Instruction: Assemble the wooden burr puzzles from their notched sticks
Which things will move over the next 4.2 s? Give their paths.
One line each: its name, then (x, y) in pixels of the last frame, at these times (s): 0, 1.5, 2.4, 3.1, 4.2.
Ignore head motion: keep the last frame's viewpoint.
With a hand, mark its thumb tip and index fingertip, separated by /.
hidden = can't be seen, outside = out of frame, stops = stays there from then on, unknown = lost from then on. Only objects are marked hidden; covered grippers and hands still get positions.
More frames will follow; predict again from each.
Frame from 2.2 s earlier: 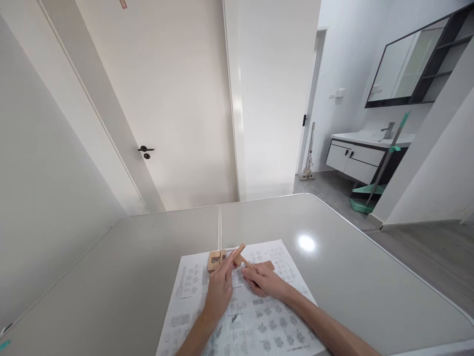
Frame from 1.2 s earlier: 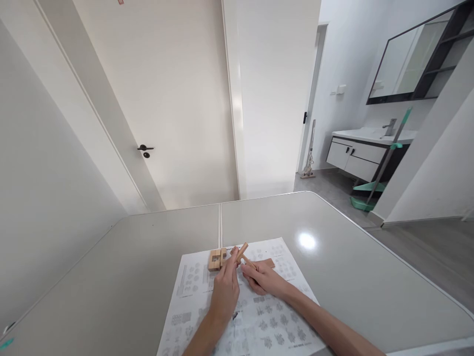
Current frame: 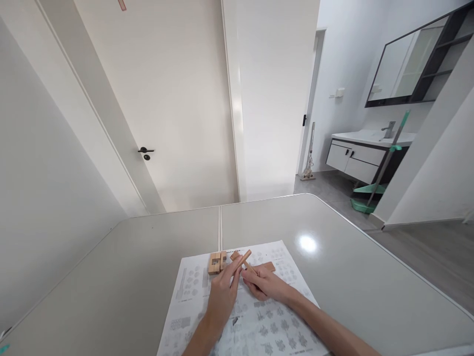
dark notched wooden slat: (244, 258) (251, 279) (235, 267) stops
dark notched wooden slat: (241, 261) (252, 275) (241, 276) stops
left hand: (239, 270)/(244, 256) (245, 277)/(252, 267) (232, 258)/(239, 258) stops
right hand: (242, 270)/(257, 290) (256, 268)/(269, 285) (258, 249)/(265, 259) (251, 272)/(253, 267) (248, 267)/(256, 273)

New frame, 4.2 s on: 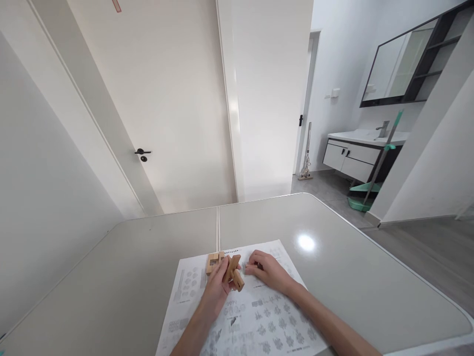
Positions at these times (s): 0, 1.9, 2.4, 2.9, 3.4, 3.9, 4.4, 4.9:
dark notched wooden slat: (232, 268) (239, 284) (236, 286) (237, 280) (237, 282) (234, 286) (244, 252) (273, 237)
dark notched wooden slat: (237, 278) (244, 291) (240, 287) (242, 289) (241, 294) (232, 297) (245, 253) (273, 238)
dark notched wooden slat: (253, 265) (246, 271) (236, 269) (235, 277) (233, 281) (231, 287) (244, 251) (273, 237)
left hand: (229, 258)/(236, 262) (238, 264)/(241, 273) (232, 263)/(235, 266) (234, 262)/(243, 267) (233, 262)/(242, 263) (234, 264)/(246, 266) (236, 262)/(243, 260) (237, 265)/(242, 263)
right hand: (246, 268)/(254, 273) (248, 265)/(244, 270) (247, 263)/(243, 266) (245, 273)/(246, 272) (246, 275)/(248, 276) (246, 293)/(246, 295) (254, 256)/(255, 269) (268, 237)/(268, 243)

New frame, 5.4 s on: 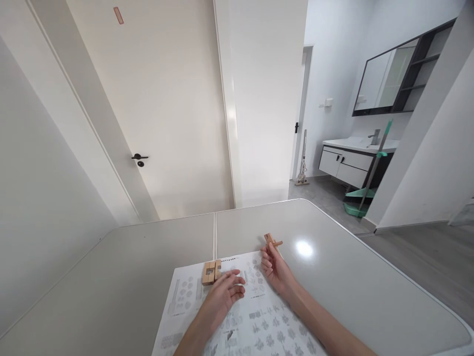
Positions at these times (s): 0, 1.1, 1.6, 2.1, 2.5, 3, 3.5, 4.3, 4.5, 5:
bunch of pale notched sticks: (211, 272) (214, 272) (217, 272) (220, 274) (230, 283) (232, 288) (232, 287) stops
left hand: (237, 273)/(240, 273) (219, 276)/(210, 261) (224, 279)/(218, 259) (226, 279)/(221, 261) (239, 295)/(235, 269) (237, 307)/(231, 275) (237, 304)/(231, 280) (235, 306)/(230, 279) (235, 304)/(229, 278) (235, 301)/(228, 273)
right hand: (269, 242)/(266, 251) (252, 256)/(257, 267) (250, 258)/(256, 268) (250, 259)/(256, 269) (249, 260)/(255, 271) (239, 284)/(241, 281) (236, 309)/(237, 289) (243, 297)/(242, 290) (244, 298)/(246, 290) (246, 296)/(250, 290)

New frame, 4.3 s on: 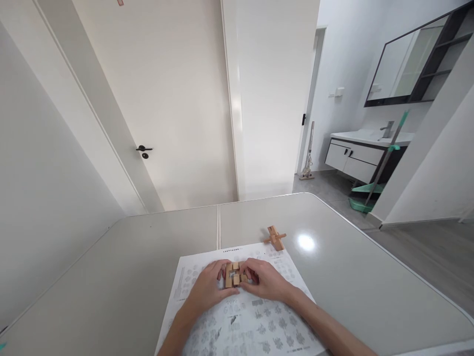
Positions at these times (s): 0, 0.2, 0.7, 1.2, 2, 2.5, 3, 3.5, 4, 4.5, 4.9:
pale notched wooden stick: hidden hidden (242, 270) (243, 256) (235, 268) stops
left hand: (237, 293)/(232, 268) (237, 292)/(232, 267) (237, 288)/(231, 263) (237, 281)/(229, 256) (242, 283)/(235, 260) (242, 283)/(235, 261) (243, 284)/(236, 262) stops
right hand: (245, 285)/(244, 279) (246, 286)/(248, 279) (247, 284)/(252, 278) (246, 266)/(247, 264) (243, 271)/(239, 265) (242, 271)/(242, 268) (242, 270)/(241, 267) (243, 271)/(243, 271) stops

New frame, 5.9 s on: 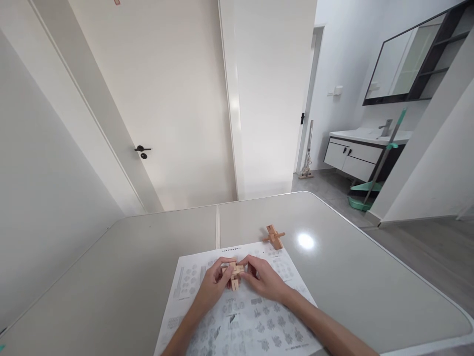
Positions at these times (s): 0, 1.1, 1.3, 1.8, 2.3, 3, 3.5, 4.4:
bunch of pale notched sticks: (234, 274) (224, 260) (226, 260) (227, 263) (229, 262) (235, 270) stops
pale notched wooden stick: (233, 268) (223, 257) (224, 257) (227, 259) (228, 259) hidden hidden hidden
pale notched wooden stick: hidden (236, 272) (237, 274) (241, 262) (242, 261) (242, 265) (244, 265) hidden
left hand: (234, 266)/(238, 263) (233, 264)/(225, 248) (235, 267)/(227, 249) (237, 272)/(229, 251) (238, 273)/(229, 248) (243, 281)/(237, 253) (245, 286)/(241, 258) (245, 286)/(242, 260)
right hand: (241, 273)/(240, 270) (241, 277)/(236, 266) (241, 282)/(234, 272) (243, 267)/(242, 264) (249, 262)/(246, 256) (246, 268)/(245, 260) (245, 273)/(243, 264) (245, 272)/(241, 264)

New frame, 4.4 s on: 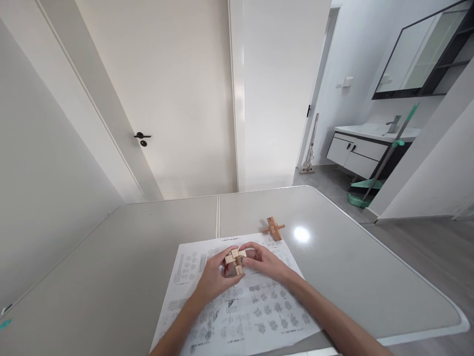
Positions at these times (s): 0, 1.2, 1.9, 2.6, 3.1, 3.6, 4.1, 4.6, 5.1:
bunch of pale notched sticks: (236, 261) (233, 260) (251, 234) (257, 227) stops
left hand: (242, 274)/(241, 249) (237, 270)/(238, 248) (234, 262)/(228, 239) (233, 264)/(239, 257) (233, 264)/(239, 263) (231, 265)/(238, 266) stops
right hand: (243, 261)/(240, 253) (242, 252)/(235, 259) (254, 235)/(251, 241) (245, 246)/(245, 252) stops

